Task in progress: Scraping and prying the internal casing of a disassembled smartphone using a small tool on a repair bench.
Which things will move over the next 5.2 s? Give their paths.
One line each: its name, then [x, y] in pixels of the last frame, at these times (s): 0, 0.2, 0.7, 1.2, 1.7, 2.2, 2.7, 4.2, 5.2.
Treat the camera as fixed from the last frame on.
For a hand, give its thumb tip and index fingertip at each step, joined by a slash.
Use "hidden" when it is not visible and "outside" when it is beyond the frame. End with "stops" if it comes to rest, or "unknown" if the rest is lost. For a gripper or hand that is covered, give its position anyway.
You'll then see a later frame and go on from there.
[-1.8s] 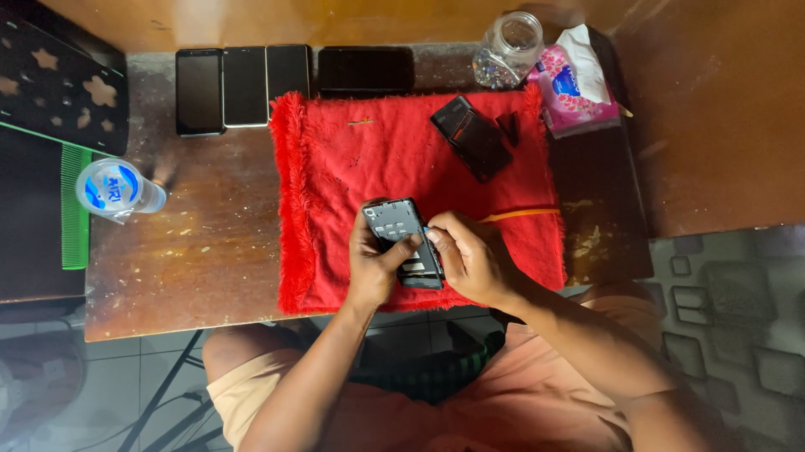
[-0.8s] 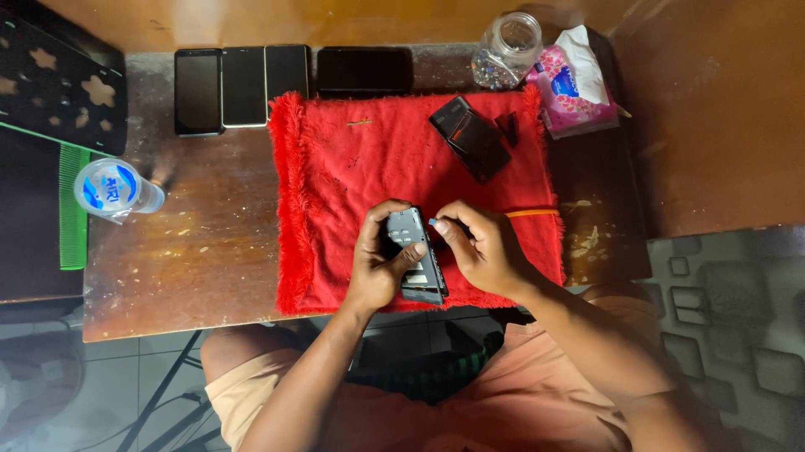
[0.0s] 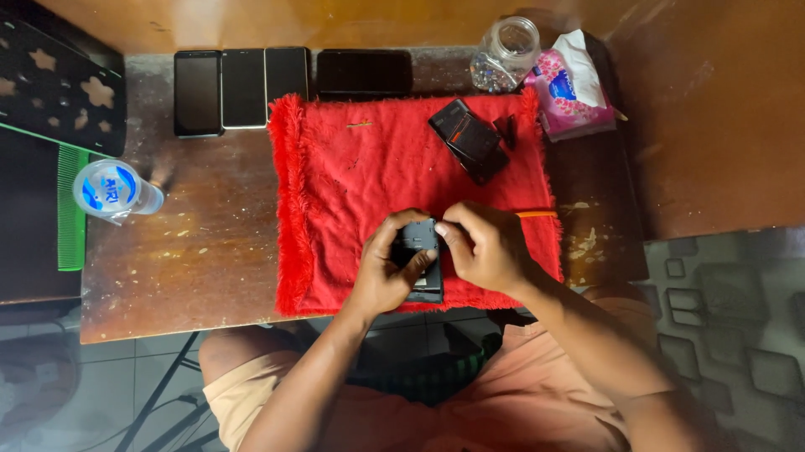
black smartphone with its back cover off: [420, 257] [419, 260] [416, 263] [413, 265] [408, 253] [416, 251] [411, 249] [416, 258] [405, 277]
small blue pry tool: hidden hidden hidden hidden hidden [448, 236] [458, 228] [434, 224] [437, 233]
left hand: [437, 253]/[427, 215] [435, 255]/[427, 218] [432, 255]/[424, 217] [427, 265]/[425, 227] [424, 257]/[407, 211] [430, 261]/[417, 240] [422, 254]/[409, 235] [419, 249]/[412, 199] [425, 265]/[434, 225]
right hand: [441, 224]/[443, 231] [439, 223]/[440, 235] [438, 223]/[435, 234] [438, 231]/[439, 241] [446, 233]/[443, 234] [450, 235]/[445, 239] [438, 248]/[445, 229] [436, 226]/[425, 228] [444, 234]/[434, 230]

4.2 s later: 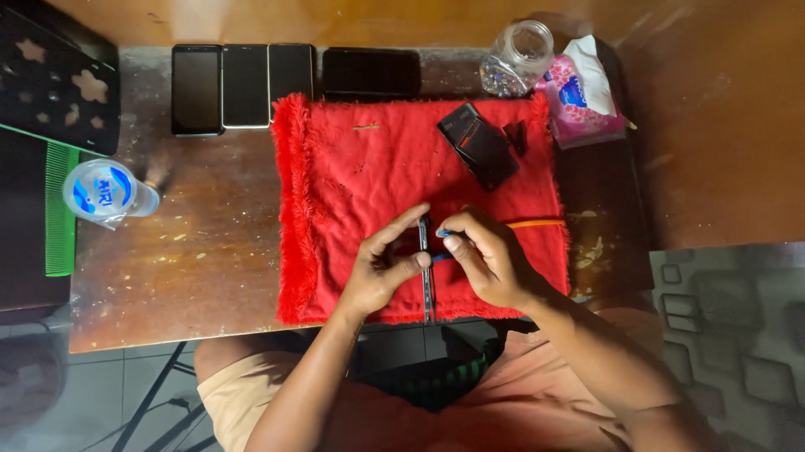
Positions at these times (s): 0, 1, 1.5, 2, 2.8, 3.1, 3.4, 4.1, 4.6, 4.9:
black smartphone with its back cover off: [426, 267] [415, 288] [415, 288] [408, 297] [403, 296] [406, 306] [407, 305] [397, 303] [403, 297] [403, 296]
small blue pry tool: [447, 234] [450, 244] [446, 243] [450, 250] [454, 261] [460, 264] [457, 260] [464, 265] [462, 249] [459, 251]
left hand: [430, 259]/[423, 207] [436, 275]/[446, 234] [439, 270]/[445, 246] [440, 278]/[436, 278] [434, 277]/[443, 258] [431, 283]/[447, 269] [430, 275]/[453, 262] [431, 266]/[455, 263] [449, 255]/[458, 277] [429, 270]/[448, 282]
right hand: [449, 236]/[437, 237] [458, 245]/[448, 241] [457, 241]/[447, 238] [456, 254]/[450, 253] [449, 274]/[456, 256] [452, 286]/[461, 271] [451, 278]/[456, 263] [450, 282]/[467, 292] [450, 264]/[469, 259] [452, 266]/[466, 259]

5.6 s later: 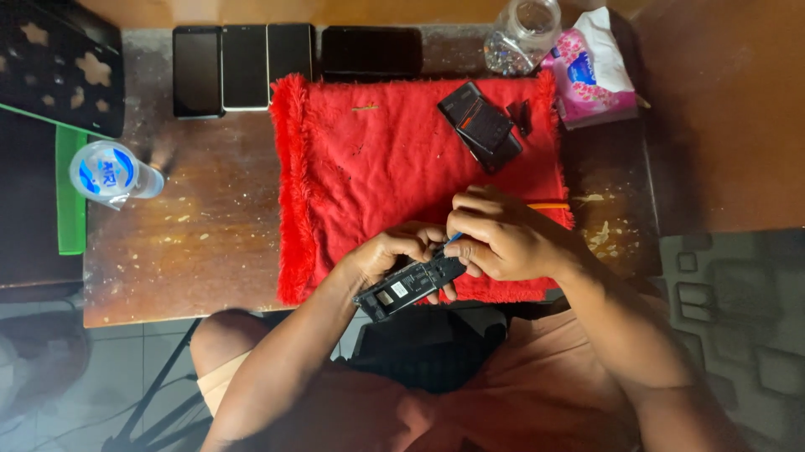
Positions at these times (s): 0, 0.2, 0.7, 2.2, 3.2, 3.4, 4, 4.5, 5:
left hand: [432, 257]/[459, 248] [438, 255]/[462, 245] [439, 249]/[452, 231] [441, 244]/[448, 228] [442, 240]/[459, 225] [441, 238]/[459, 224] [442, 240]/[455, 233] [444, 249]/[450, 249] [441, 241]/[454, 257]
right hand: [445, 250]/[461, 248] [450, 241]/[461, 238] [451, 238]/[446, 236] [435, 255]/[447, 254] [448, 243]/[448, 238] [442, 242]/[443, 237] [437, 250]/[448, 244] [447, 258]/[457, 253] [440, 246]/[449, 246]

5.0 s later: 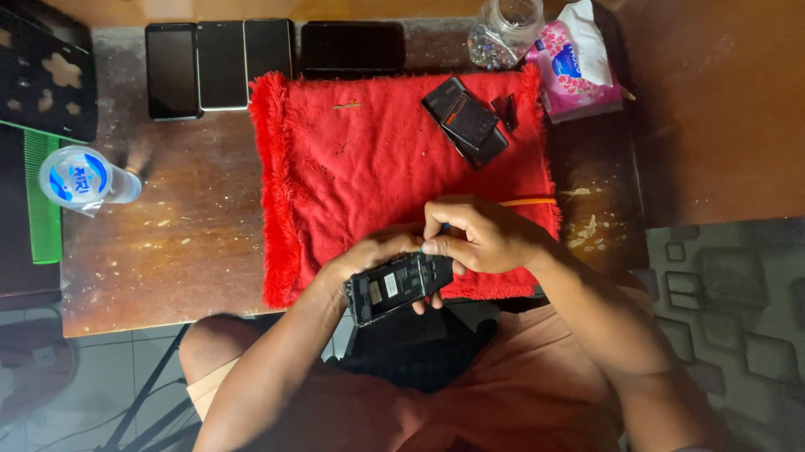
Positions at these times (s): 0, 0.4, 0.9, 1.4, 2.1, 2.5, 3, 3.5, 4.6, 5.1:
black smartphone with its back cover off: [399, 285] [398, 267] [404, 254] [415, 251] [406, 251] [406, 252] [400, 253] [414, 251] [395, 228] [403, 229]
small blue pry tool: [443, 231] [436, 220] [420, 232] hidden hidden hidden hidden hidden [453, 222] [453, 231]
left hand: [427, 242]/[441, 258] [426, 222]/[444, 228] [418, 200]/[433, 188] [400, 234]/[409, 194] [390, 241]/[393, 201] [392, 245]/[393, 204] [382, 241]/[386, 201] [395, 245]/[401, 209] [367, 190]/[384, 161] [375, 191]/[393, 161]
right hand: [427, 247]/[436, 247] [445, 221]/[434, 211] [427, 239]/[423, 240] [435, 240]/[434, 236] [415, 253]/[420, 247] [417, 250]/[423, 245] [412, 252]/[414, 256] [417, 253]/[421, 249] [415, 232]/[428, 210] [419, 231]/[430, 214]

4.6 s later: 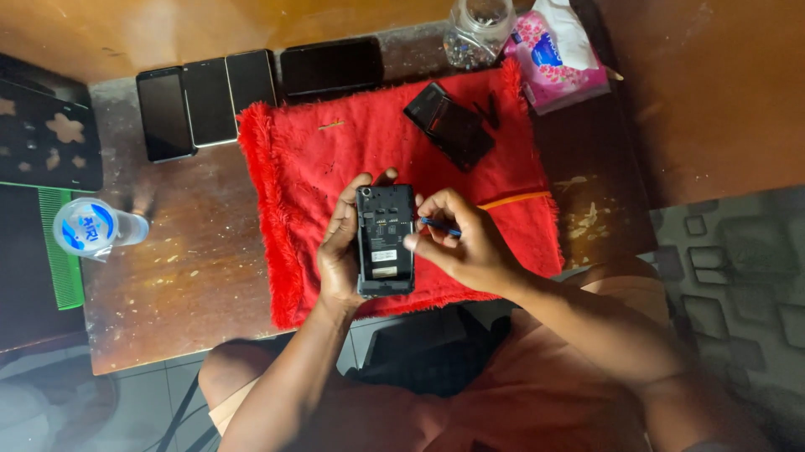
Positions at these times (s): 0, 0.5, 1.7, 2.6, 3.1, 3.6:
black smartphone with its back cover off: [385, 240] [393, 240] [404, 232] [409, 236] [418, 239] [416, 242]
small blue pry tool: [441, 227] [445, 235] [463, 219] [470, 213] [480, 221] [476, 212]
left hand: [353, 207]/[367, 175] [358, 207]/[375, 175] [367, 221]/[392, 180] [387, 224]/[420, 203] [402, 234]/[430, 200] [394, 239]/[427, 216]
right hand: [405, 241]/[416, 218] [412, 239]/[421, 221] [421, 213]/[432, 208] [419, 213]/[434, 202] [426, 219]/[447, 196] [423, 219]/[440, 196]

